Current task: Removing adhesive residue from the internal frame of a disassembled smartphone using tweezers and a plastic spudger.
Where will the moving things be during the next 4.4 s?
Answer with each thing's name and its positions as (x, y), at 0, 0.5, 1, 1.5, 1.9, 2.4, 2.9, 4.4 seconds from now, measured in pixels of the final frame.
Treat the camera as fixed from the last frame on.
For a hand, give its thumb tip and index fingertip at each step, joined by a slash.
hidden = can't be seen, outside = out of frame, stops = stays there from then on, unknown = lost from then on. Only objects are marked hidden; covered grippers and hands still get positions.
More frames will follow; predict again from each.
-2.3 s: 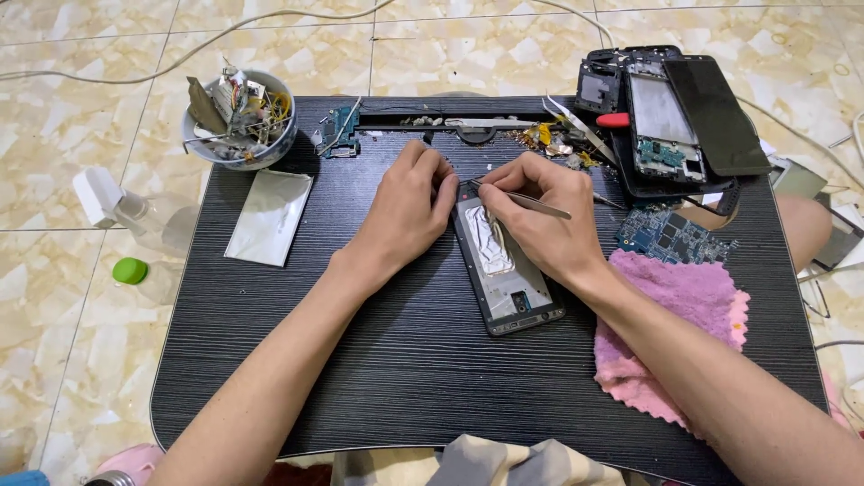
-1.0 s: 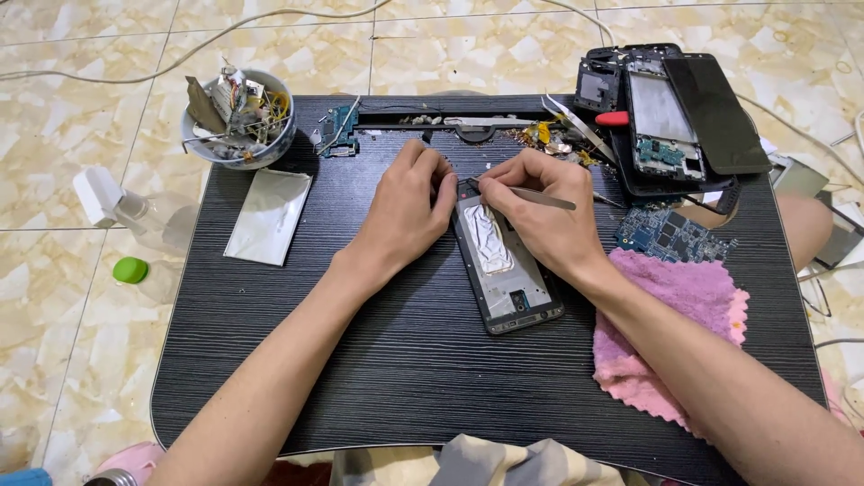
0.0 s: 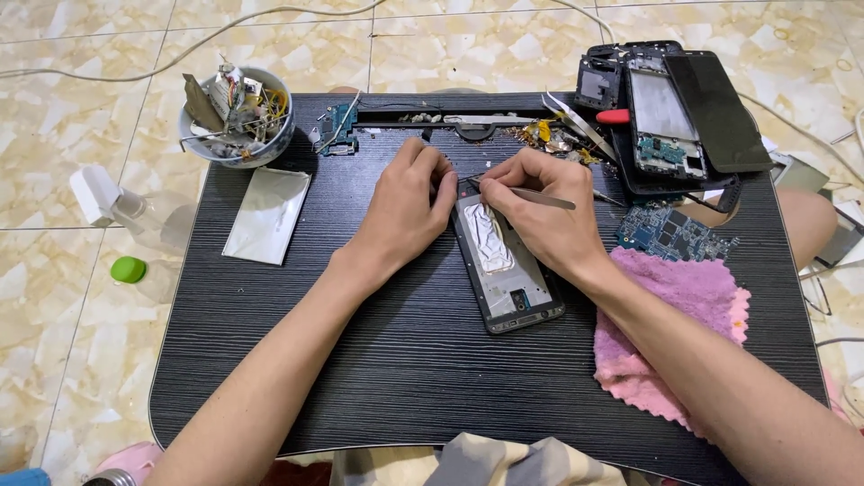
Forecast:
metal tweezers: (525, 193) (528, 192) (546, 182) (553, 178) (550, 181) (539, 187) (555, 188) (550, 183)
left hand: (451, 173)/(447, 177) (450, 173)/(447, 176) (467, 188)/(464, 172) (466, 173)/(460, 175) (461, 163)/(450, 165) (447, 146)/(437, 161) (476, 179)/(465, 170) (468, 175)/(472, 174)
right hand: (489, 185)/(493, 192) (484, 185)/(490, 187) (498, 169)/(506, 181) (510, 165)/(518, 179) (504, 170)/(512, 181) (499, 177)/(506, 184) (521, 170)/(525, 177) (517, 170)/(517, 182)

